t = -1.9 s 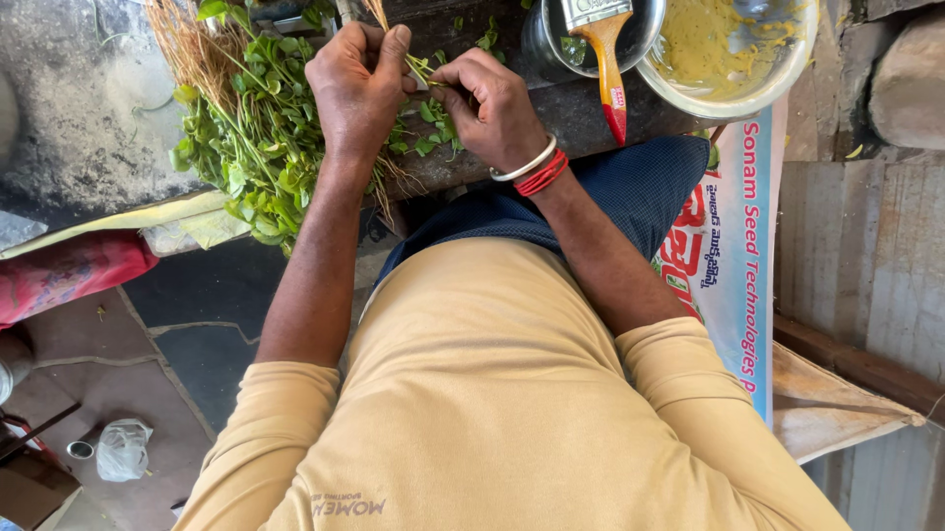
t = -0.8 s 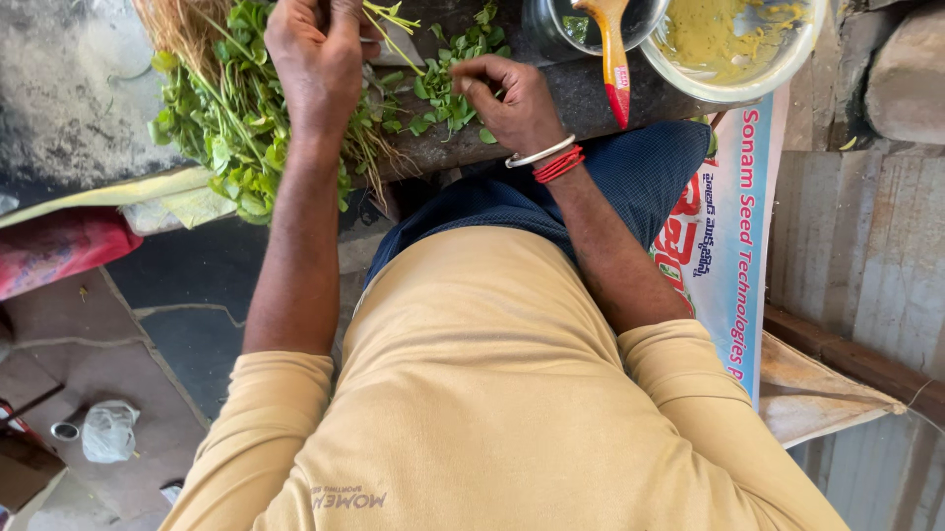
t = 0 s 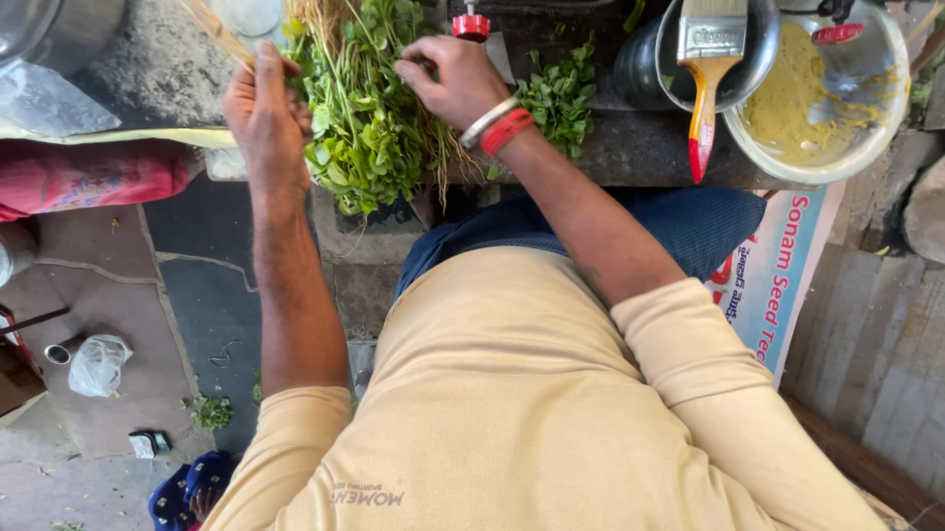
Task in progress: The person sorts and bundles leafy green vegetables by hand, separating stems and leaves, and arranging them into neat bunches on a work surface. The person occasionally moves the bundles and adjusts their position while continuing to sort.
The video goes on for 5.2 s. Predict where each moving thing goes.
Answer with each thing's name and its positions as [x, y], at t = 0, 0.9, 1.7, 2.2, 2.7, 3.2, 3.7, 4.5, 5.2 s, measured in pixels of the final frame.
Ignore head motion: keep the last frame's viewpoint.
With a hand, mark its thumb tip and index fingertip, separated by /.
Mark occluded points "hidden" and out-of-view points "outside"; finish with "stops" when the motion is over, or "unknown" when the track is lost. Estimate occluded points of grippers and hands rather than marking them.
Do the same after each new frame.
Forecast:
small bunch of green sprigs with tan roots: [258, 71] [373, 37] [467, 60] [459, 61] [379, 71] [288, 188] [308, 119] [327, 13] [401, 37]
left hand: [267, 50]/[295, 72] [404, 36]/[413, 42] [492, 63]/[491, 72] [493, 68]/[499, 63] [386, 59]/[402, 82] [292, 165]/[308, 209] [361, 122]/[348, 97] [354, 15]/[360, 13] [425, 19]/[428, 37]
right hand: [404, 69]/[412, 63] [437, 80]/[437, 82] [515, 98]/[506, 119] [543, 108]/[542, 82] [547, 105]/[549, 103] [429, 98]/[434, 93] [429, 92]/[433, 96] [466, 77]/[455, 49] [496, 106]/[491, 107]

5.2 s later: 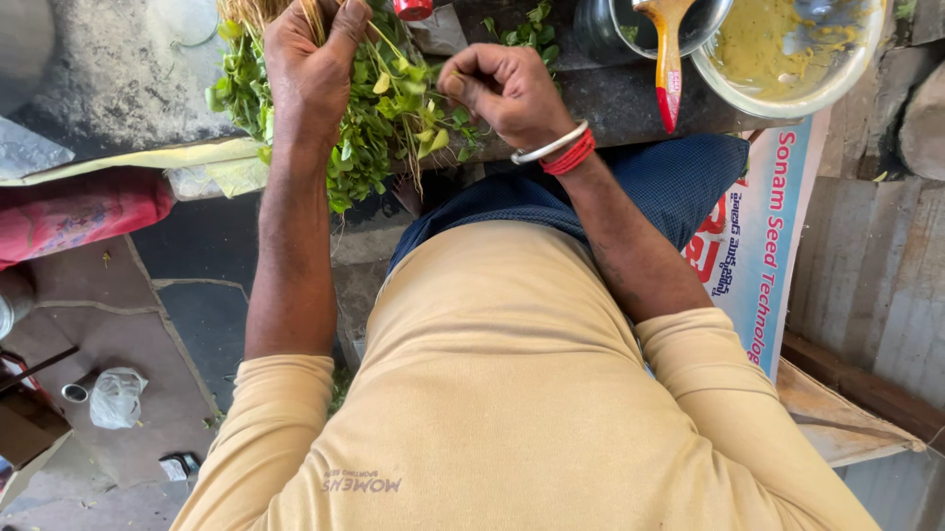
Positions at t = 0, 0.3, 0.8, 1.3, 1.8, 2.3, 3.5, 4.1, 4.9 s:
small bunch of green sprigs with tan roots: [337, 27] [379, 15] [408, 20] [435, 28] [395, 19] [413, 21] [455, 14] outside [438, 1]
left hand: [359, 4]/[366, 23] [403, 6]/[407, 24] [434, 11]/[436, 28] [460, 27]/[460, 40] [410, 6]/[417, 21] [440, 9]/[441, 15] [476, 1]/[467, 15] outside/[462, 1] outside
right hand: [448, 86]/[445, 87] [487, 80]/[472, 56] [513, 70]/[504, 80] [493, 86]/[483, 74] [527, 77]/[521, 68] [486, 126]/[499, 63] [520, 77]/[511, 74] [520, 59]/[515, 46] [504, 78]/[496, 65]

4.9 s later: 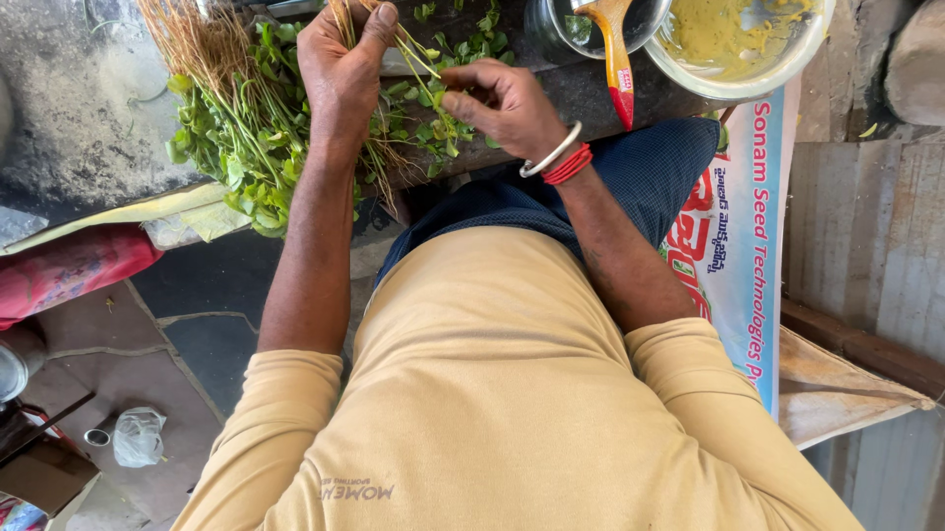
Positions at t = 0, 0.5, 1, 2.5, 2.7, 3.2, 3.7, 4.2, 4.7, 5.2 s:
small bunch of green sprigs with tan roots: [378, 32] [358, 32] [381, 32] [235, 74] [249, 116] [269, 143] [329, 106] [240, 61] [321, 58] [343, 49]
left hand: [385, 13]/[390, 21] [353, 2]/[365, 19] [383, 3]/[382, 27] [191, 17]/[209, 36] [232, 85]/[254, 100] [309, 146]/[312, 136] [340, 100]/[338, 73] [284, 60]/[278, 66] [344, 50]/[351, 53] [370, 45]/[376, 47]
right hand: [455, 99]/[446, 86] [479, 92]/[476, 85] [455, 114]/[445, 109] [469, 86]/[465, 63] [441, 108]/[447, 78] [374, 110]/[384, 112] [381, 101]/[373, 91] [386, 107]/[373, 103] [395, 139]/[380, 116] [437, 95]/[422, 107]

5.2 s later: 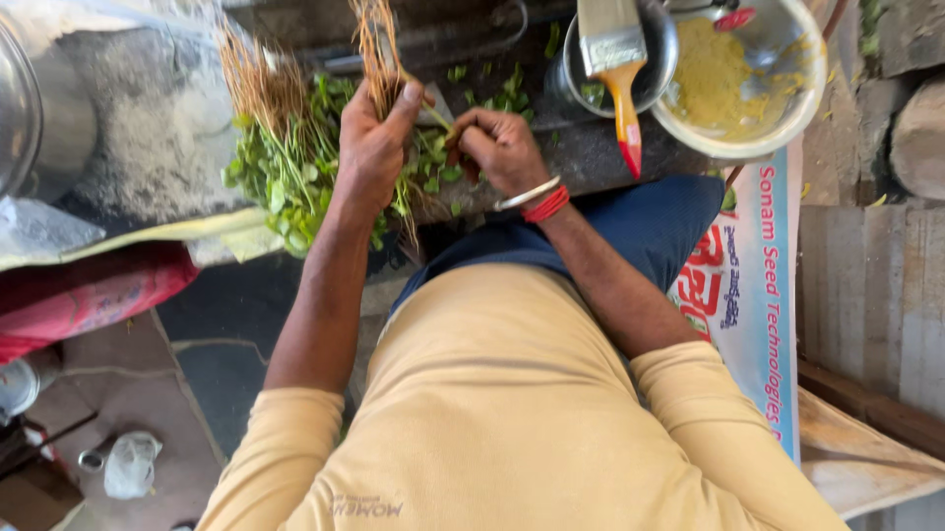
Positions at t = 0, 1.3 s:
small bunch of green sprigs with tan roots: [388, 86] [292, 119]
left hand: [413, 83]/[418, 85] [294, 102]/[301, 97]
right hand: [466, 130]/[452, 140] [496, 124]/[497, 113]

